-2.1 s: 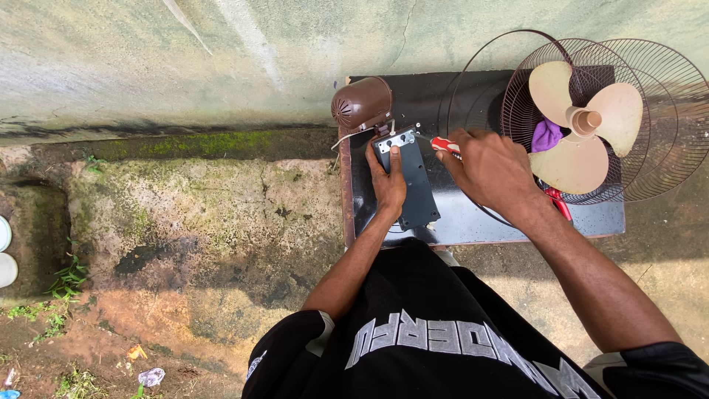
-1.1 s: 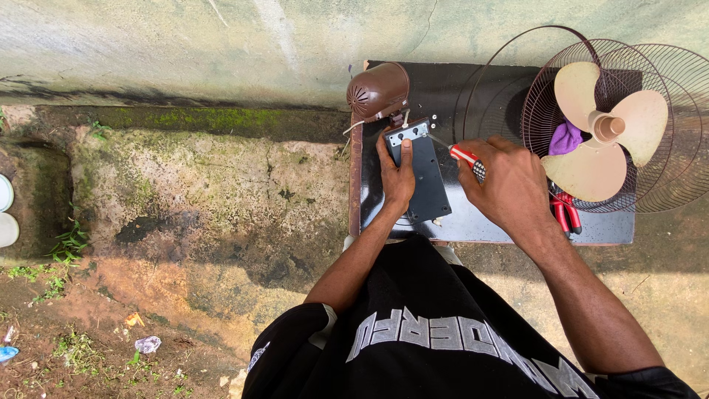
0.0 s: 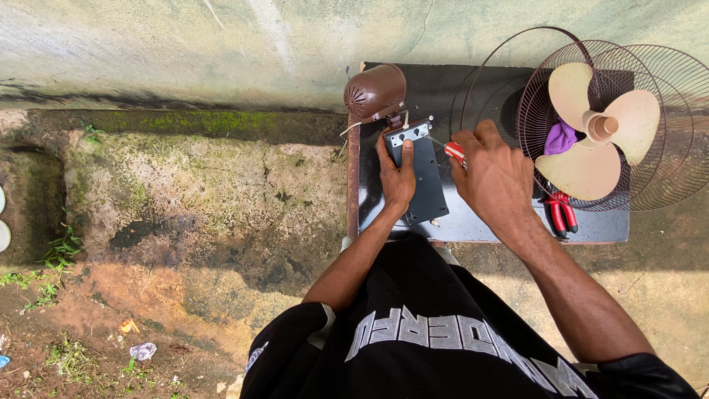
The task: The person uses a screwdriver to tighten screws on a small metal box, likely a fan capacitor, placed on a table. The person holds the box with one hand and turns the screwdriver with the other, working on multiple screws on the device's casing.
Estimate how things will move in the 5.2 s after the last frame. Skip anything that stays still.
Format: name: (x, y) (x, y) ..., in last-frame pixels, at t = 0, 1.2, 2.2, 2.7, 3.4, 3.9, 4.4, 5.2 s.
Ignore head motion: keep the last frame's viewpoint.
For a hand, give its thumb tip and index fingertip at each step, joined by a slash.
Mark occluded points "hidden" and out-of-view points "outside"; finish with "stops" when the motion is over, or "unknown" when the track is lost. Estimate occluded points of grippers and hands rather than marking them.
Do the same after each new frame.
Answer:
red and white screwdriver: (454, 151) (441, 139) (446, 137) (439, 141) (445, 137) (451, 137) (445, 146) (452, 139)
left hand: (409, 144)/(384, 131) (428, 143)/(391, 129) stops
right hand: (458, 164)/(463, 142) (439, 153)/(444, 124) (450, 153)/(459, 126) (436, 151)/(449, 122) (452, 146)/(459, 128) (457, 142)/(479, 123) (457, 154)/(452, 137) (456, 151)/(462, 123)

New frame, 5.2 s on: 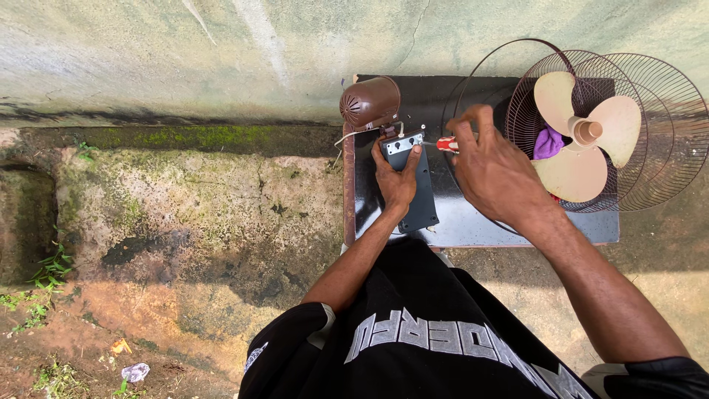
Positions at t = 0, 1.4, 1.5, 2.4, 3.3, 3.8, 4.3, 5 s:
red and white screwdriver: (446, 144) (435, 151) (441, 147) (443, 150) (436, 164) (444, 163) (436, 165) (448, 158)
left hand: (419, 149)/(387, 136) (417, 148)/(386, 137) (416, 149)/(386, 137) (417, 151)/(388, 139) (416, 149)/(388, 137) (414, 148)/(385, 137) (415, 149)/(386, 136) (390, 151)/(373, 132)
right hand: (451, 155)/(455, 129) (439, 161)/(439, 138) (441, 162)/(467, 145) (446, 160)/(468, 146) (438, 182)/(450, 162) (440, 177)/(439, 147) (441, 178)/(439, 158) (446, 166)/(453, 150)

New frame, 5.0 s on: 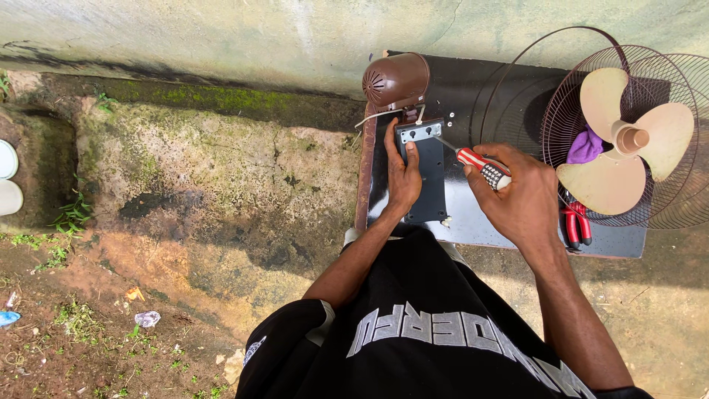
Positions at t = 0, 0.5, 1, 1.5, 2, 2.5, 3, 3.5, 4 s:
red and white screwdriver: (472, 160) (472, 167) (435, 145) (435, 146) (458, 138) (473, 128) (475, 132) stops
left hand: (410, 142)/(394, 119) (403, 136)/(387, 118) (402, 137)/(389, 119) (402, 138)/(389, 119) (391, 142)/(380, 117) (393, 139)/(390, 117) (402, 138)/(399, 120) stops
right hand: (468, 167)/(478, 150) (461, 136)/(472, 120) (413, 137)/(422, 124) (411, 137)/(423, 126) (450, 116)/(461, 100) (471, 125)/(492, 122) (481, 123)/(490, 126) (480, 127)/(492, 129) (481, 129)/(492, 132)

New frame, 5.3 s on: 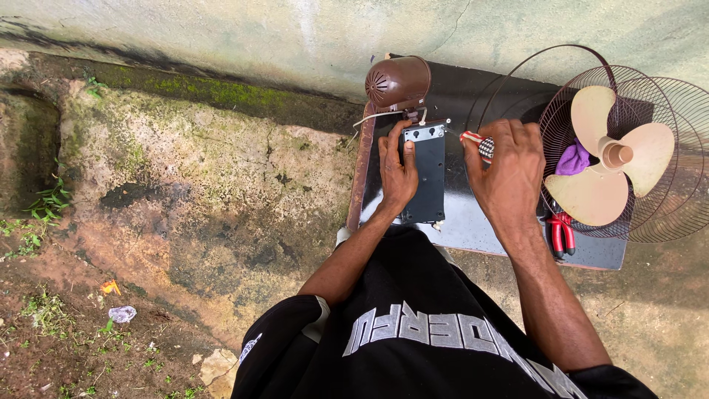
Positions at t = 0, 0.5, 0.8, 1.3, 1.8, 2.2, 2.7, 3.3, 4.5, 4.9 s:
red and white screwdriver: (474, 140) (461, 139) (466, 142) (470, 151) (464, 149) (456, 151) (494, 125) (455, 123) (428, 120) (430, 117)
right hand: (467, 138)/(484, 136) (467, 158)/(454, 146) (468, 162)/(463, 143) (468, 159)/(475, 142) (454, 156)/(473, 141) (463, 159)/(453, 148) (489, 140)/(503, 124) (445, 127)/(455, 126) (415, 130)/(416, 126) (415, 133)/(427, 124)

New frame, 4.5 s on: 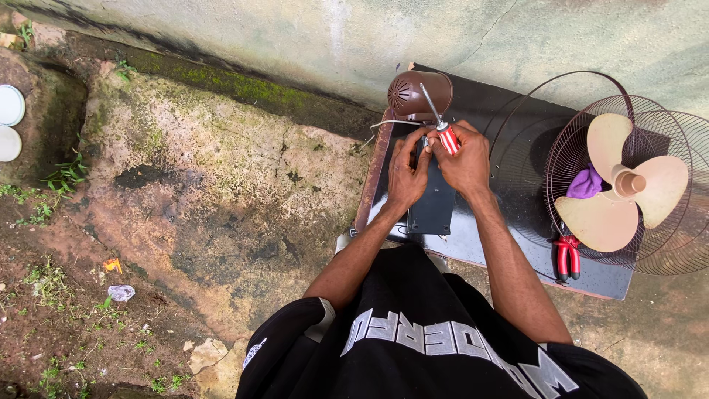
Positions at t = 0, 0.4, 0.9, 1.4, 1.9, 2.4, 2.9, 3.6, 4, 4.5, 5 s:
red and white screwdriver: (444, 131) (447, 128) (495, 134) (472, 142) (468, 140) (466, 141) (444, 135) (449, 129) (447, 129) (448, 129) (445, 135)
right hand: (430, 139)/(432, 135) (430, 142)/(443, 135) (498, 145)/(517, 127) (475, 154)/(487, 136) (471, 152)/(481, 135) (468, 152)/(476, 136) (450, 145)/(451, 125) (448, 131)/(460, 115) (447, 130)/(459, 117) (450, 132)/(460, 119) (457, 149)/(446, 133)

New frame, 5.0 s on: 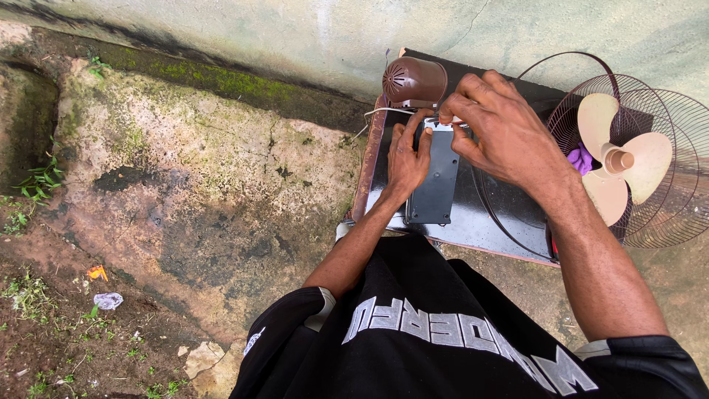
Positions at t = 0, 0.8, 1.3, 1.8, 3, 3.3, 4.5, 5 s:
right hand: (461, 135)/(450, 119) (457, 112)/(465, 96) (450, 118)/(469, 97) (467, 109)/(457, 89) (461, 125)/(459, 96) (456, 123)/(472, 102) (450, 120)/(471, 98) (457, 131)/(478, 103)

